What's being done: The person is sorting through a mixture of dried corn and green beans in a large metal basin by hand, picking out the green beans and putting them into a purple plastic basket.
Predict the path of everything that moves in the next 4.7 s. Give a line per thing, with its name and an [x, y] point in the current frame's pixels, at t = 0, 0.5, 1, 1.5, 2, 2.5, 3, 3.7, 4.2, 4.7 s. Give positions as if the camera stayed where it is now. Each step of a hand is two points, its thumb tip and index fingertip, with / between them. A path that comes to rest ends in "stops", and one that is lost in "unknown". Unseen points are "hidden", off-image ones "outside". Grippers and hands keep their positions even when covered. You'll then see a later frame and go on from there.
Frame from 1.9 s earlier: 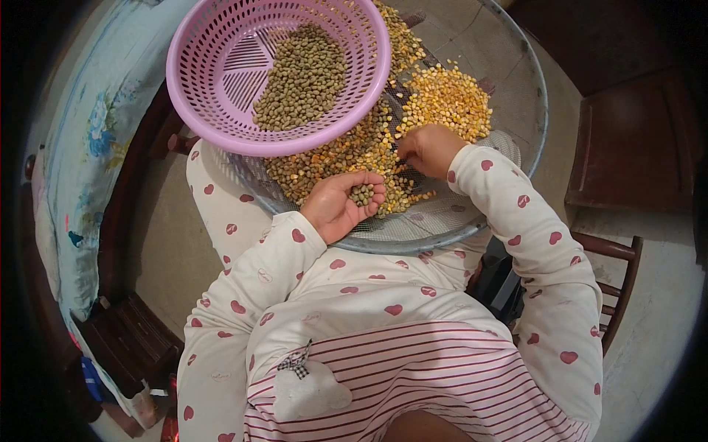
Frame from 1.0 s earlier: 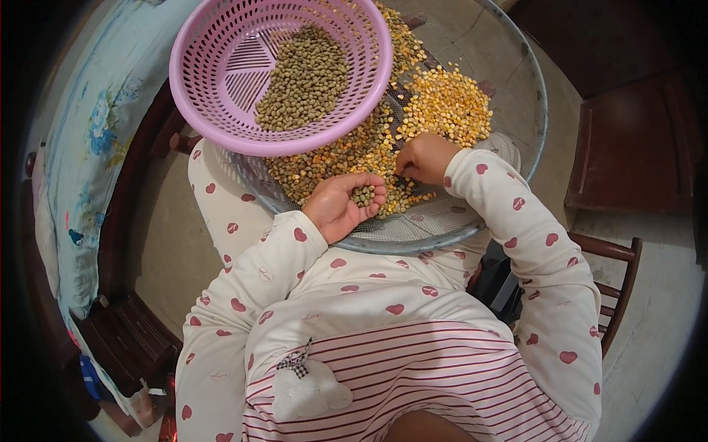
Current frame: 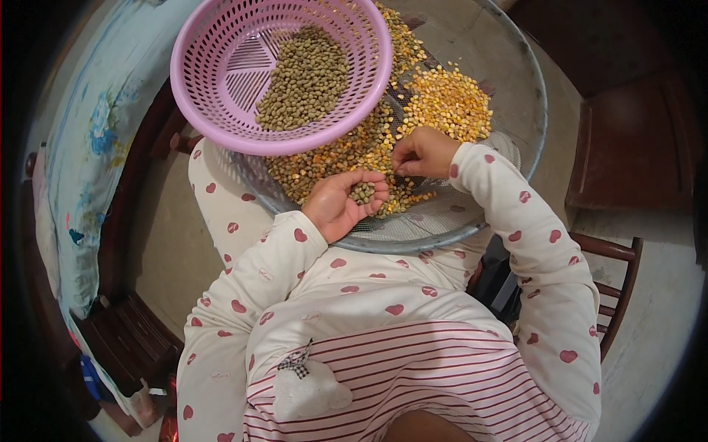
right hand: [409, 168]/[405, 163] [408, 181]/[403, 183] [396, 178]/[387, 173] [399, 184]/[392, 181] [415, 186]/[411, 184] [415, 185]/[402, 182] [414, 184]/[406, 182] [401, 175]/[396, 174] [426, 189]/[419, 185] [419, 198]/[417, 197]

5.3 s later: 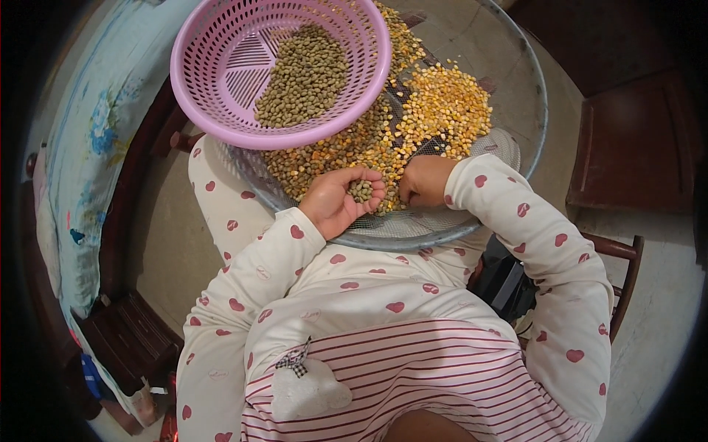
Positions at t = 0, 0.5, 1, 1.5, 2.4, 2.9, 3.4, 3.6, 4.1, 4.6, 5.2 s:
right hand: [413, 200]/[410, 201] [405, 181]/[393, 173] [426, 171]/[414, 165] [413, 179]/[406, 175] [416, 169]/[410, 166] [409, 177]/[405, 178] [408, 170]/[403, 169] [398, 169]/[390, 164] [418, 182]/[410, 181] [403, 166]/[395, 162] [408, 185]/[400, 184]

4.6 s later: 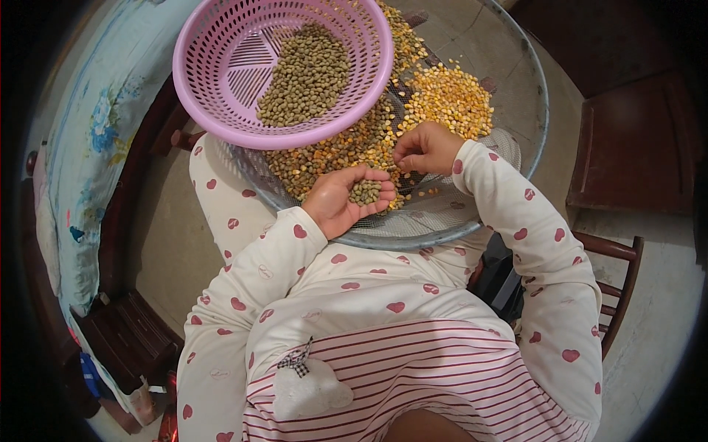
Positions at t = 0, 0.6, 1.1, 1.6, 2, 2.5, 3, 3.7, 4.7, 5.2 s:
left hand: [365, 166]/[385, 176] [361, 168]/[372, 173] [362, 169]/[376, 177] [368, 171]/[380, 180] [362, 171]/[373, 179] stops
right hand: [404, 166]/[396, 162] [409, 186]/[401, 184] [406, 194]/[398, 192] [396, 181]/[393, 180] [407, 197]/[406, 198] [396, 178]/[388, 167] [414, 159]/[407, 157] [425, 155]/[420, 154] [401, 148]/[393, 145] [392, 159]/[386, 153]

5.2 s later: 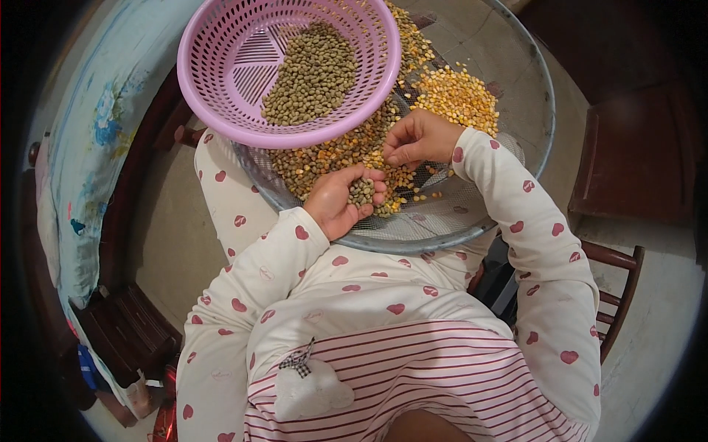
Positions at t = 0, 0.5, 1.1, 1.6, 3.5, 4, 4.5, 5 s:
handful of green beans: [361, 191] [361, 192] [362, 191] [363, 191] [363, 191] [365, 191] [278, 68] hidden
left hand: [365, 170]/[380, 177] [365, 169]/[380, 178] [367, 169]/[381, 177] [366, 169]/[380, 179] [365, 168]/[380, 180] [363, 164]/[384, 175] [255, 42]/[273, 31] [375, 175]/[388, 180]
right hand: [397, 161]/[391, 155] [410, 151]/[403, 148] [406, 157]/[400, 152] [405, 151]/[401, 147] [409, 161]/[401, 160] [390, 152]/[382, 151] [399, 138]/[396, 137] [400, 151]/[399, 150]

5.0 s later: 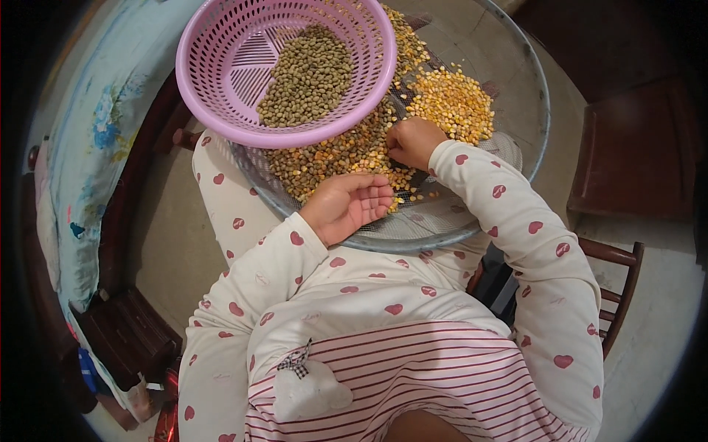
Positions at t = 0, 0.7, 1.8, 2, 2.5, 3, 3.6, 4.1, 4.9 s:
right hand: [398, 152]/[396, 151] [395, 145]/[389, 140] [413, 134]/[407, 126] [394, 142]/[392, 133] [395, 127]/[390, 124] [391, 151]/[385, 147] [403, 151]/[397, 147] [409, 138]/[404, 133] [396, 154]/[389, 151]

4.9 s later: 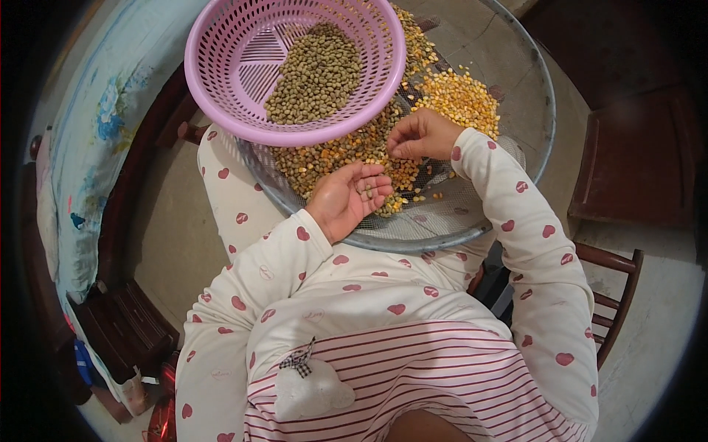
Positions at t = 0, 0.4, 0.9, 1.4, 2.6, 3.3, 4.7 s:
right hand: [401, 154]/[394, 151] [403, 139]/[398, 135] [399, 144]/[392, 140] [394, 149]/[389, 146] [401, 148]/[395, 145] [418, 148]/[410, 144] [406, 162]/[397, 158]

